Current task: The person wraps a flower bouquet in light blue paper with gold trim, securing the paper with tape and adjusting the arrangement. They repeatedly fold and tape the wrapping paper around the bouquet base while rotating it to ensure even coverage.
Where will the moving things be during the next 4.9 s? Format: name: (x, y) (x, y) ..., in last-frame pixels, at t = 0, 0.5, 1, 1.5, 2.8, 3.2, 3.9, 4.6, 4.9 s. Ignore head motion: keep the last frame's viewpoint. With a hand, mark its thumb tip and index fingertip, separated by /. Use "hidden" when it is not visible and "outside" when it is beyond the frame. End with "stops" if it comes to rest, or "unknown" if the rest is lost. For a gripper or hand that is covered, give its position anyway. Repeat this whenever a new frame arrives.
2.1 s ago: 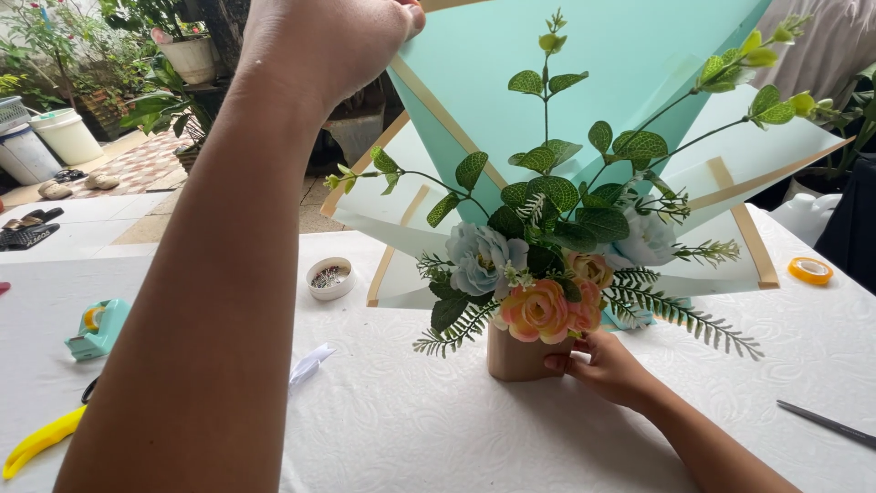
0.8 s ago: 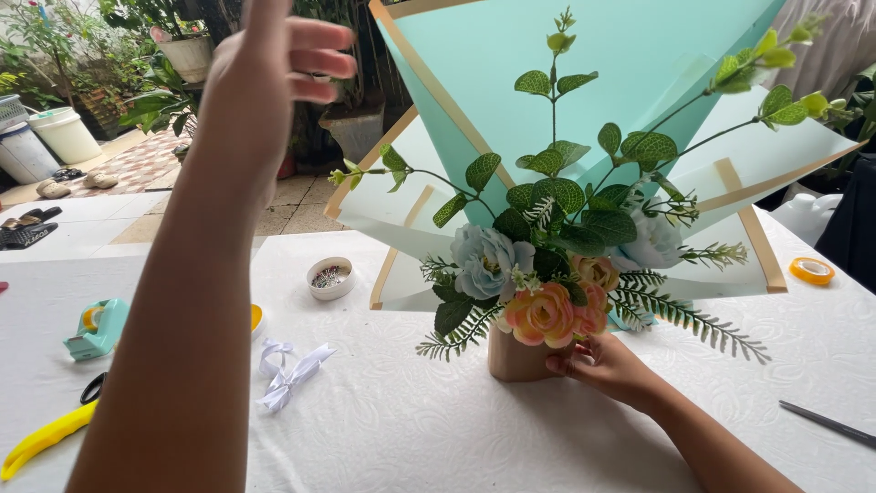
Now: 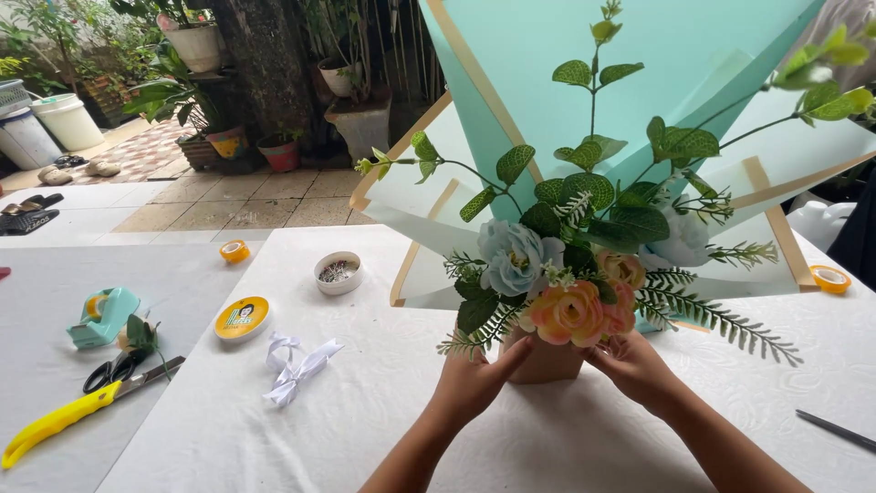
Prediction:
flower bouquet wrapped in light blue paper: (582, 212) (565, 210) (566, 200) (552, 194) (562, 208) (558, 210) (489, 322) (458, 356) (455, 356)
mint green tape dispenser: (653, 318) (653, 318) (653, 318) (653, 318) (653, 318) (653, 318) (653, 318) (653, 318) (627, 292)
left hand: (531, 345)/(483, 345) (544, 353)/(501, 311) (568, 345)/(538, 358) (545, 342)/(520, 330) (546, 349)/(532, 321) (543, 348)/(499, 369) (345, 362)/(353, 346) (53, 367)/(66, 366) (420, 458)/(433, 457)
right hand: (578, 346)/(564, 322) (566, 351)/(567, 316) (569, 354)/(558, 326) (733, 234)/(720, 231) (725, 198)/(708, 179) (772, 200)/(764, 182) (559, 291)/(557, 274) (566, 301)/(554, 274) (641, 288)/(647, 294)

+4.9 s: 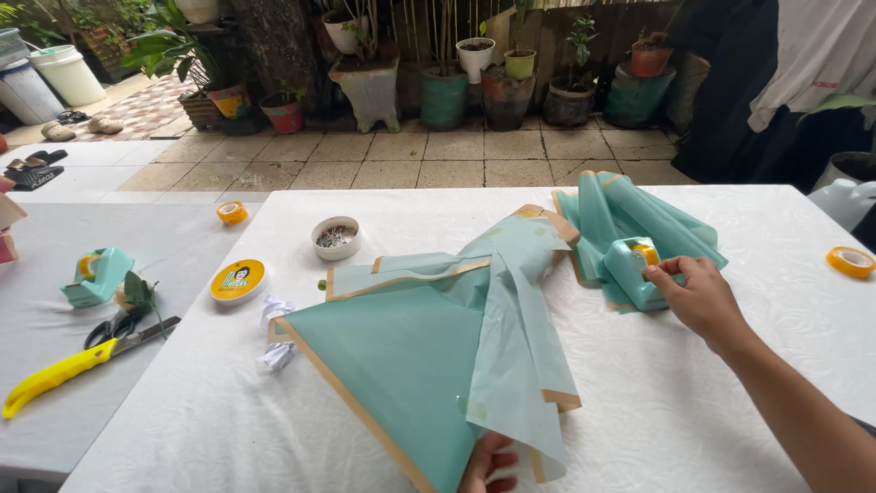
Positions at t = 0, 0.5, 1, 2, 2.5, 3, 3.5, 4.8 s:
mint green tape dispenser: (638, 271) (658, 270) (654, 265) (638, 266) (624, 256) stops
left hand: (413, 428)/(426, 427) (575, 425)/(524, 387) (545, 396)/(515, 378) (550, 396)/(534, 385) (546, 395)/(537, 388) (550, 398)/(548, 385) (550, 396)/(546, 374) (260, 463)/(290, 446)
right hand: (651, 267)/(657, 273) (662, 270)/(659, 285) (663, 276)/(660, 285) (651, 298)/(652, 300) (648, 318)/(649, 313) (561, 370)/(575, 364) (542, 379)/(561, 378) (571, 249)/(577, 262)

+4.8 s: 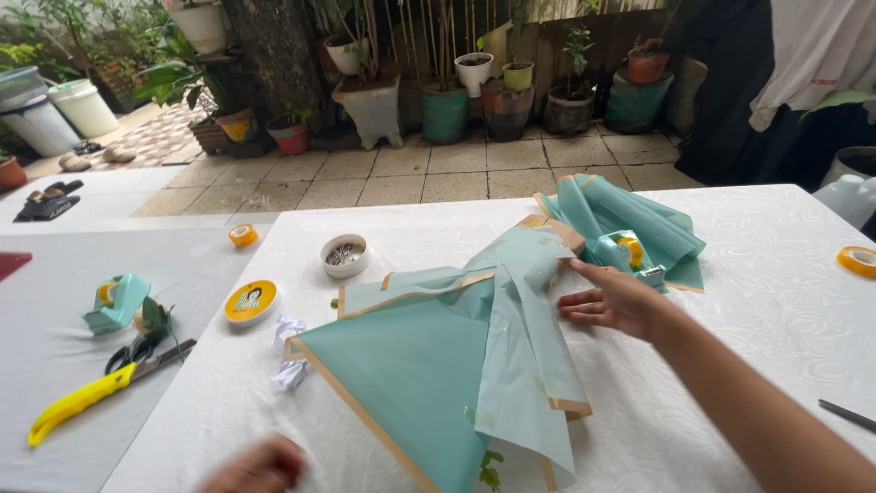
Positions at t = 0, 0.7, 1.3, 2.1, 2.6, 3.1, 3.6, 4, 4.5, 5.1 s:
flower bouquet wrapped in light blue paper: (458, 336) (544, 343) (532, 347) stops
mint green tape dispenser: (628, 259) (628, 259) (628, 259) (624, 266) (629, 250) (617, 279) (636, 289) (637, 292) (640, 293) (643, 295)
left hand: (273, 485)/(301, 467) (400, 464)/(336, 387) (392, 446)/(397, 362) (398, 393)/(423, 369) (415, 388)/(424, 371) (419, 395)/(425, 376) stops
right hand: (571, 261)/(578, 273) (497, 245)/(502, 264) (630, 253)/(660, 244) (639, 268)/(641, 270) (650, 260)/(644, 265) (641, 273)/(646, 282) (666, 286)/(668, 300) (664, 284)/(676, 297) (676, 282)/(693, 274) (679, 273)/(693, 264)

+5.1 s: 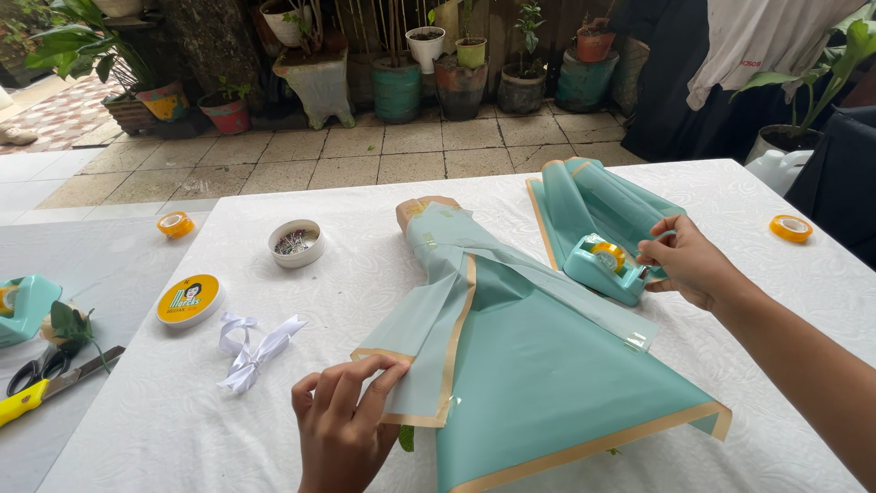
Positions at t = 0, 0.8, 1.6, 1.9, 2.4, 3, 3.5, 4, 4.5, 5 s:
flower bouquet wrapped in light blue paper: (505, 330) (504, 330) (504, 330) (504, 330) (504, 329) (495, 331) (485, 333) (480, 335) stops
right hand: (639, 245)/(652, 235) (635, 258)/(637, 270) (650, 268)/(649, 274) (658, 270)/(652, 276) (661, 281)/(648, 286) (657, 299)/(653, 311) (486, 306)/(460, 272) (411, 339)/(415, 321) (410, 354)/(416, 337) (415, 359)/(416, 332)

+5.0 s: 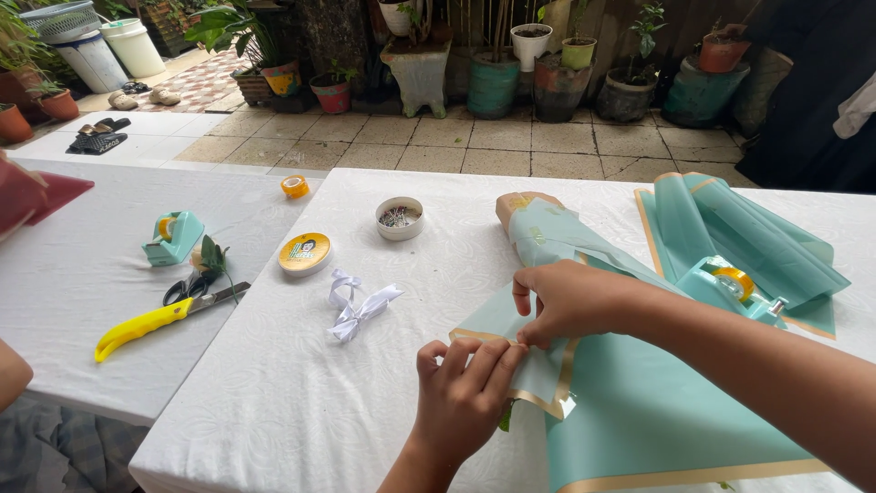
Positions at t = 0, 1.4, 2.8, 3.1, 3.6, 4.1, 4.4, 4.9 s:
flower bouquet wrapped in light blue paper: (608, 336) (616, 331) (611, 338) (567, 157) (563, 121) (596, 115) (603, 134) (605, 142)
left hand: (507, 355)/(518, 347) (492, 362)/(527, 345) (526, 274)/(540, 232) (572, 260)/(564, 211) (639, 253)/(585, 210) (583, 288)/(557, 237) (557, 277)/(537, 230) (556, 276)/(535, 224)
right hand: (525, 341)/(528, 317) (615, 242)/(584, 220) (647, 221)/(585, 226) (600, 272)/(603, 225) (634, 290)/(620, 243) (622, 289)/(621, 248) (583, 295)/(597, 262) (576, 301)/(588, 262)

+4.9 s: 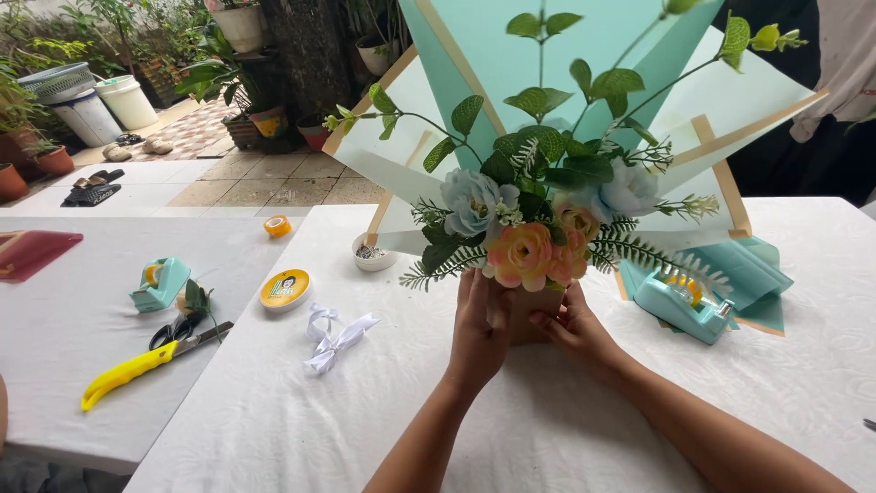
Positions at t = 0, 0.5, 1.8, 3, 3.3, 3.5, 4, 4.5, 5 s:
flower bouquet wrapped in light blue paper: (541, 171) (547, 177) (534, 181) (545, 183) (544, 185) (539, 186) (580, 164) (596, 157) (648, 179)
left hand: (507, 296)/(483, 249) (512, 300)/(490, 250) (496, 279)/(493, 253) (347, 276)/(396, 222) (347, 233)/(360, 177) (338, 221)/(367, 188) (473, 293)/(457, 251) (549, 350)/(511, 277) (550, 352)/(526, 282)
right hand: (534, 317)/(543, 280) (532, 321)/(540, 275) (535, 322)/(541, 281) (538, 327)/(539, 284) (538, 330)/(536, 293) (537, 329)/(536, 290) (555, 312)/(537, 284) (572, 303)/(546, 289) (639, 298)/(624, 299)

